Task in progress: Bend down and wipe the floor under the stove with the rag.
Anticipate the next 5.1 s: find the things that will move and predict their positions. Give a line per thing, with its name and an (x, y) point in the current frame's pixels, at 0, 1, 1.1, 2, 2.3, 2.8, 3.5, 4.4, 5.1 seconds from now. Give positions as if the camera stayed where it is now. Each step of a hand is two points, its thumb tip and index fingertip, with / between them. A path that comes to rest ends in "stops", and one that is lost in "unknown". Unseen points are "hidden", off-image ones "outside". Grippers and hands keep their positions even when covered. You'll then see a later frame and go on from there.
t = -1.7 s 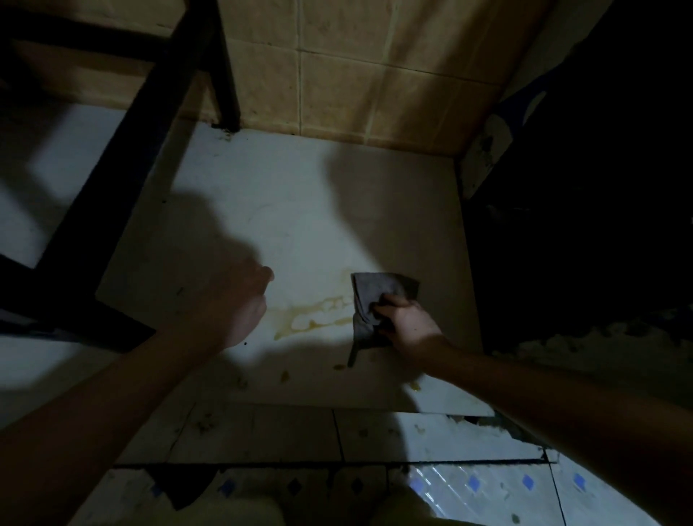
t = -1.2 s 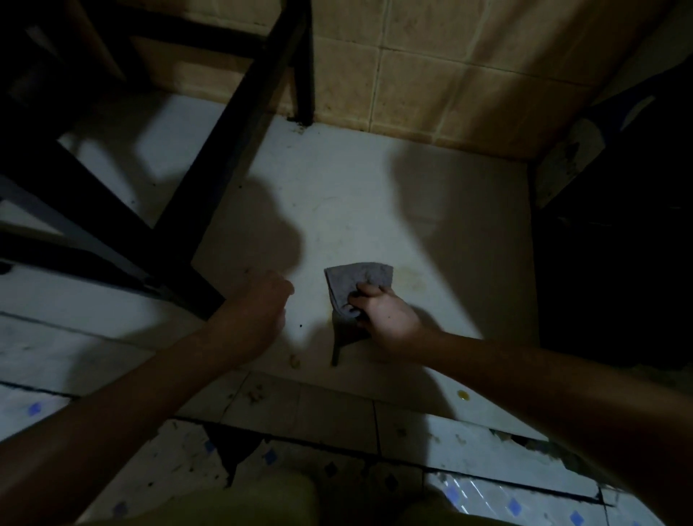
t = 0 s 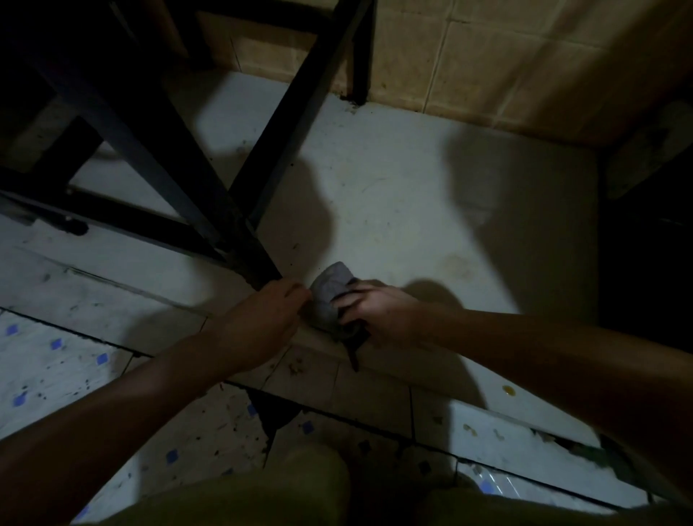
grey cloth rag: (334, 299) (454, 336) (475, 339) (504, 348) (448, 324) (360, 315) (398, 342) (545, 396) (479, 356)
left hand: (301, 307)/(313, 289) (378, 298)/(384, 289) (391, 299)/(400, 291) (385, 297)/(394, 289) (350, 293)/(358, 284) (307, 306)/(312, 297) (355, 295)/(356, 287) (382, 306)/(398, 298) (375, 304)/(390, 292)
right hand: (360, 323)/(338, 320) (484, 370)/(469, 374) (503, 371)/(478, 359) (505, 377)/(491, 353) (455, 361)/(437, 337) (365, 348)/(350, 330) (418, 378)/(399, 363) (578, 448)/(545, 414) (471, 407)/(479, 382)

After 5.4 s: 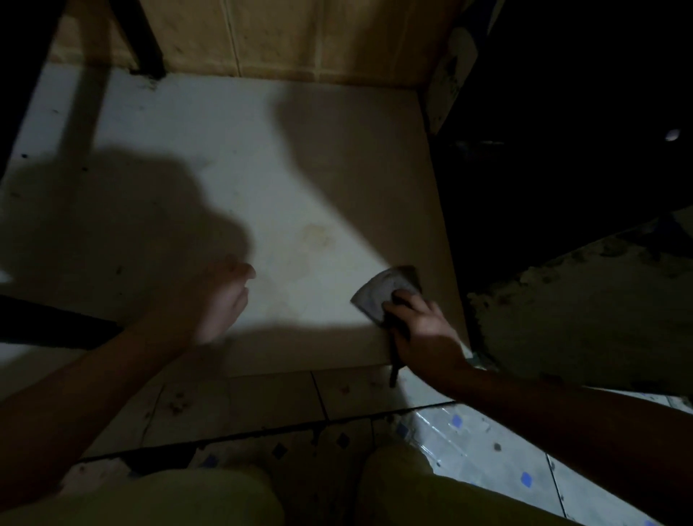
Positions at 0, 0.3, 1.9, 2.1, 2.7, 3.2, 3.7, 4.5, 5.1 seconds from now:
grey cloth rag: (388, 295) (409, 277) (214, 183) (195, 170) (276, 150) (224, 116) (351, 124) (388, 198) (293, 257)
left hand: (232, 298)/(242, 282) (229, 290)/(238, 274) (177, 233)/(177, 216) (173, 232)/(172, 223) (191, 224)/(193, 214) (171, 226)/(164, 207) (217, 194)/(223, 180) (242, 194)/(249, 176) (236, 281)/(245, 259)
right hand: (393, 325)/(383, 301) (403, 298)/(402, 276) (222, 218)/(206, 196) (207, 209)/(190, 179) (277, 176)/(266, 158) (229, 139)/(220, 128) (348, 136)/(348, 122) (387, 216)/(384, 196) (302, 292)/(281, 265)

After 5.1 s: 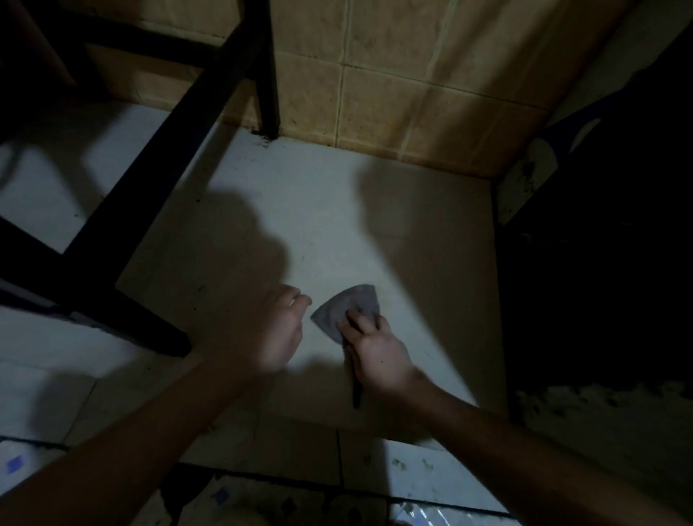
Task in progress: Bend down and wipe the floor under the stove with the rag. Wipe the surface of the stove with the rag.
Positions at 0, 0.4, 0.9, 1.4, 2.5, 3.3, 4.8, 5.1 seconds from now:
grey cloth rag: (349, 311) (378, 346) (461, 400) (372, 396) (280, 374) (30, 452) hidden hidden
left hand: (295, 323)/(307, 305) (288, 326)/(299, 303) (313, 363)/(326, 344) (290, 373)/(298, 355) (107, 415)/(124, 388) outside unknown
right hand: (349, 347)/(336, 316) (385, 385)/(371, 354) (460, 435)/(452, 401) (368, 446)/(360, 399) (291, 414)/(270, 389) (53, 479)/(34, 472) unknown

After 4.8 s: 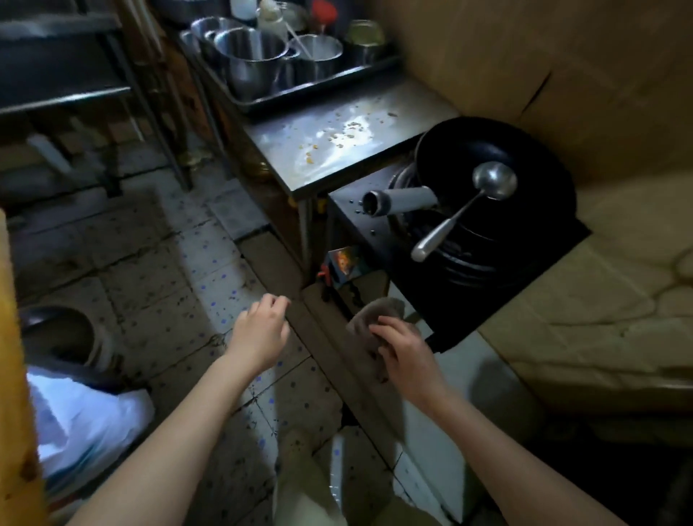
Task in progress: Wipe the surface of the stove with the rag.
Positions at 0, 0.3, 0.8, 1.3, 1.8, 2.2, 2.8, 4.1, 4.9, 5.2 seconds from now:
grey cloth rag: (376, 323) (445, 313) (473, 303) (423, 284) (466, 302) (435, 288) (410, 263) (378, 171) (364, 195) (365, 186)
left hand: (285, 316)/(287, 300) (345, 287)/(353, 269) (376, 282)/(385, 270) (351, 274)/(356, 265) (353, 270)/(361, 260) (335, 255)/(338, 243) (321, 206)/(330, 198) (315, 127)/(324, 126) (312, 132)/(324, 134) (299, 124)/(311, 125)
right hand: (384, 344)/(371, 323) (448, 338)/(442, 310) (476, 313)/(475, 292) (416, 308)/(411, 284) (465, 314)/(460, 299) (429, 299)/(424, 284) (400, 270)/(404, 261) (369, 177)/(375, 167) (354, 198)/(362, 195) (356, 188)/(364, 186)

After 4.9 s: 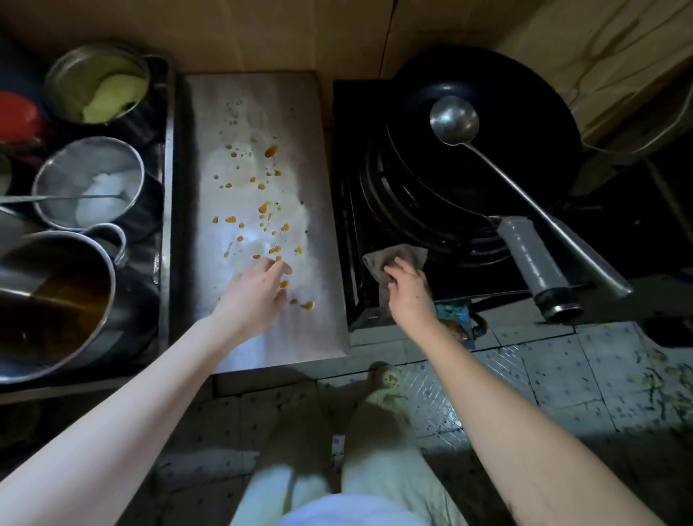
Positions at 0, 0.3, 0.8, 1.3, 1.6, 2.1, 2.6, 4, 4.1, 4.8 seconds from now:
grey cloth rag: (393, 266) (385, 258) (367, 273) (299, 296) (267, 299) (225, 307) (281, 280) (205, 254) (218, 250) (215, 221)
left hand: (283, 284)/(287, 266) (262, 297)/(266, 278) (230, 320)/(233, 299) (210, 352)/(211, 328) (191, 368)/(187, 346) (165, 383)/(161, 360) (178, 361)/(176, 339) (186, 315)/(179, 299) (189, 313)/(183, 297) (201, 299)/(197, 282)
right hand: (394, 282)/(385, 266) (385, 273)/(378, 258) (374, 291)/(365, 270) (309, 316)/(294, 295) (273, 316)/(259, 300) (240, 328)/(220, 317) (295, 302)/(273, 287) (229, 271)/(204, 268) (242, 265)/(221, 263) (246, 237)/(215, 234)

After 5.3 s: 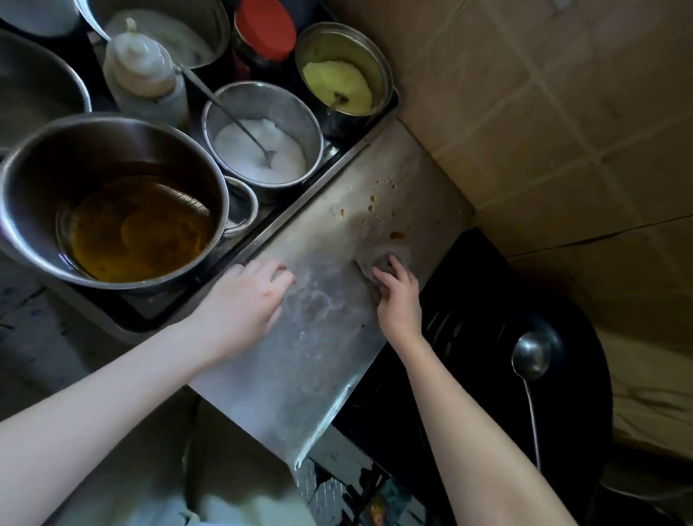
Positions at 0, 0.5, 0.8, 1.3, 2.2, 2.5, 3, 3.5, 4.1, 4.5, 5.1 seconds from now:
grey cloth rag: (382, 269) (355, 219) (358, 211) (390, 205) (433, 211) (410, 176) (361, 177) (408, 183) (373, 166) (325, 222) (325, 217)
left hand: (284, 295)/(293, 274) (300, 275)/(307, 255) (318, 259)/(323, 242) (334, 245)/(338, 227) (329, 243)/(333, 227) (321, 249)/(324, 232) (317, 243)/(323, 227) (318, 248)/(321, 233) (302, 265)/(308, 247) (280, 285)/(287, 267) (241, 321)/(250, 298)
right hand: (382, 289)/(372, 271) (359, 238)/(347, 220) (371, 228)/(355, 216) (394, 223)/(385, 207) (434, 221)/(430, 205) (413, 191)/(410, 173) (361, 197)/(347, 181) (416, 198)/(407, 184) (369, 184)/(359, 165) (333, 250)/(317, 232) (325, 241)/(310, 219)

